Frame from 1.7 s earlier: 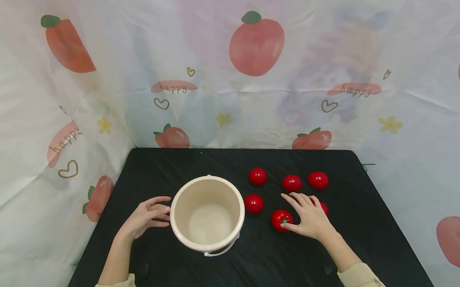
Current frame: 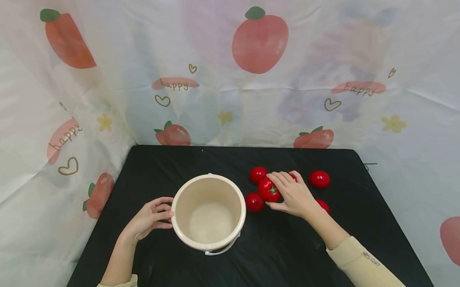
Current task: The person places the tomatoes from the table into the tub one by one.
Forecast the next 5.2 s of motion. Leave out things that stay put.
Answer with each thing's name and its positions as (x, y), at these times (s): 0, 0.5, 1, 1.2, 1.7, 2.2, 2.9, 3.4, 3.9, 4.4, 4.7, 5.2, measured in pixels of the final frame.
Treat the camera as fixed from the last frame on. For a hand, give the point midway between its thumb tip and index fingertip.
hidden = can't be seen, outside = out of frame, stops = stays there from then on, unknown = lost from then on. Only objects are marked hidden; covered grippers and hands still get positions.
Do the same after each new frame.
red tomato: (270, 189) (222, 189) (204, 205) (202, 207) (201, 213) (207, 212) (208, 212) (222, 213) stops
right hand: (275, 189) (230, 188) (211, 204) (209, 207) (209, 214) (214, 215) (213, 209) (211, 205) (229, 185) (287, 181) (307, 193) (321, 207)

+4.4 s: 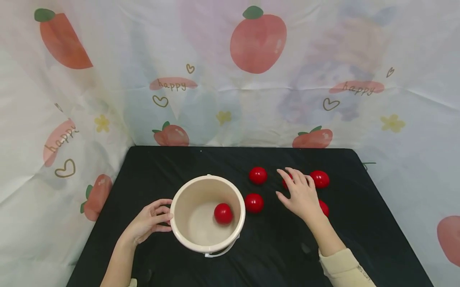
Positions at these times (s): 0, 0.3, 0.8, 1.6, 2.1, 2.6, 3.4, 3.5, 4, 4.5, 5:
red tomato: (323, 208) (323, 208) (314, 210) (314, 209) (308, 199) (278, 179) (210, 199) (206, 206) (199, 213) stops
right hand: (286, 182) (306, 193) (320, 207) (322, 210) (317, 199) (285, 179) (220, 199) (216, 205) (208, 213) stops

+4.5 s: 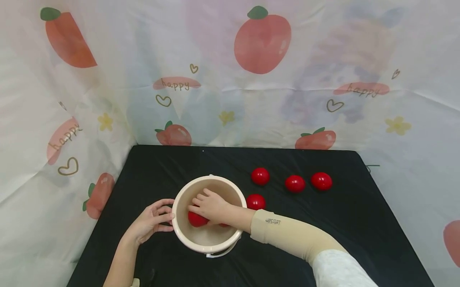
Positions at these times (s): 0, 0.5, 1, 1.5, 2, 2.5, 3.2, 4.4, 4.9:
red tomato: (256, 203) (256, 203) (256, 203) (256, 203) (256, 203) (256, 203) (255, 204) (258, 188) (240, 180)
right hand: (206, 215) (209, 216) (211, 216) (210, 213) (221, 189) (258, 183) (264, 203) (267, 187) (248, 180)

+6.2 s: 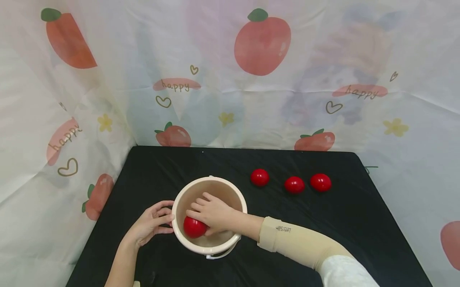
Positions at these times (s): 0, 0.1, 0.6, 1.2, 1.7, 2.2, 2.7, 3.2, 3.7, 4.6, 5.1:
red tomato: (195, 226) (195, 227) (201, 234) (202, 237) (203, 237) (208, 237) stops
red tomato: (321, 183) (321, 183) (321, 183) (321, 183) (321, 183) (321, 183) (321, 183) (321, 183) (320, 182) (320, 180) (305, 157)
right hand: (204, 223) (204, 225) (210, 232) (212, 234) (213, 235) (211, 212) (282, 156) (324, 171) (327, 185) (328, 181) (313, 157)

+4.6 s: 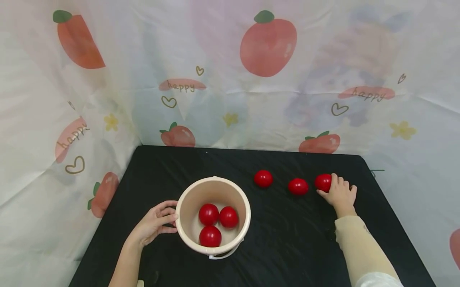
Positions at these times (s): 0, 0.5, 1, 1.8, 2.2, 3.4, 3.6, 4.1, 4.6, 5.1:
red tomato: (324, 183) (309, 159) (257, 156) (199, 207) (197, 217) (198, 223) stops
right hand: (332, 183) (318, 159) (267, 157) (208, 206) (206, 215) (206, 214) (218, 190) (277, 162) (301, 178) (304, 187)

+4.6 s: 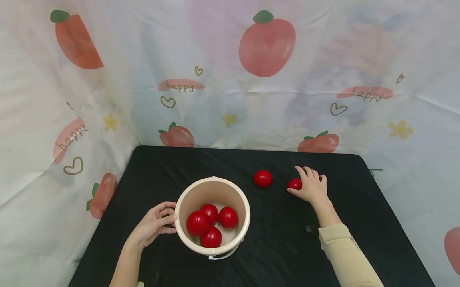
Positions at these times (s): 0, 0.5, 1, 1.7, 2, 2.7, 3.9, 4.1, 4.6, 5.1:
red tomato: (295, 185) (296, 187) (295, 187) (276, 165) (251, 173) (217, 212) (219, 230) (222, 232) stops
right hand: (300, 178) (304, 187) (303, 186) (283, 166) (258, 173) (224, 211) (229, 229) (229, 227) (230, 183) (257, 168)

